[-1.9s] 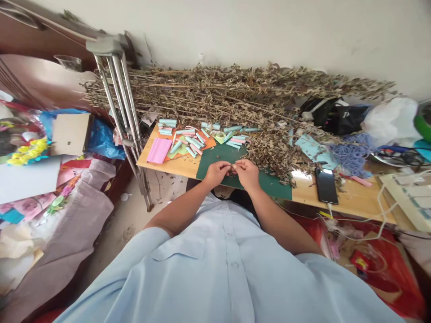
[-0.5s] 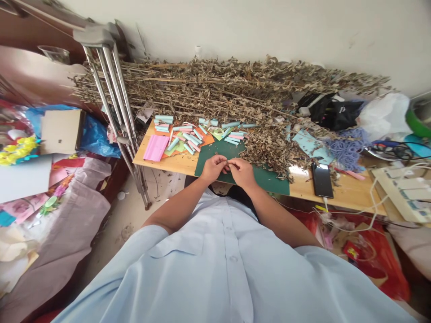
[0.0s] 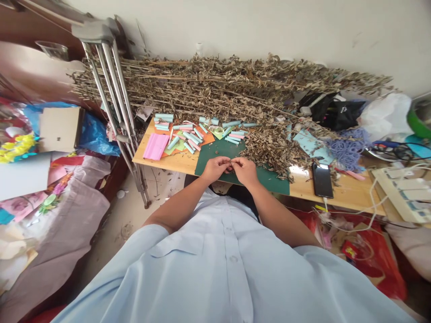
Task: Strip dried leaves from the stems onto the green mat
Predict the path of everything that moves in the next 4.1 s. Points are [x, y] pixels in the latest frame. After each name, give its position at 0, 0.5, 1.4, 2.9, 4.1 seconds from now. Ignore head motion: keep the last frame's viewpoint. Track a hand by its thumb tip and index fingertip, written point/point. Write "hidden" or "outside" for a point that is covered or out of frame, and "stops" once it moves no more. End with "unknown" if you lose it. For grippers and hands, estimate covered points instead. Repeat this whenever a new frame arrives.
left hand: [231, 164]/[231, 161] [230, 162]/[230, 164] [232, 163]/[230, 162] [226, 158]/[230, 155] [216, 156]/[219, 150]
right hand: [233, 163]/[230, 163] [232, 162]/[233, 159] [233, 164]/[230, 164] [239, 166]/[236, 163] [256, 163]/[255, 161]

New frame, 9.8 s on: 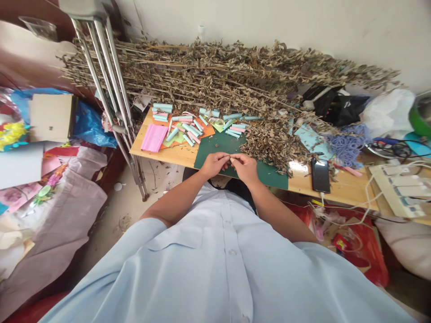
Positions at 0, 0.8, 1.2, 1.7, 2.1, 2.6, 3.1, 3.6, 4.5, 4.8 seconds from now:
right hand: [232, 159]/[230, 157] [234, 154]/[236, 151] [230, 157]/[228, 155] [232, 157]/[229, 150] [231, 159]/[231, 149] [234, 153]/[237, 150] [232, 159]/[227, 158] [233, 155]/[233, 153] stops

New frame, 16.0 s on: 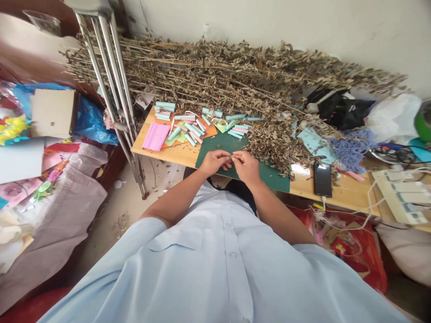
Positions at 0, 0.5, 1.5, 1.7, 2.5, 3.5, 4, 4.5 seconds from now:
right hand: [233, 158]/[233, 154] [232, 161]/[231, 155] [229, 173]/[229, 170] [229, 168]/[230, 167] [230, 162]/[231, 165] [234, 160]/[230, 161] [232, 159]/[231, 160] [233, 157]/[234, 153]

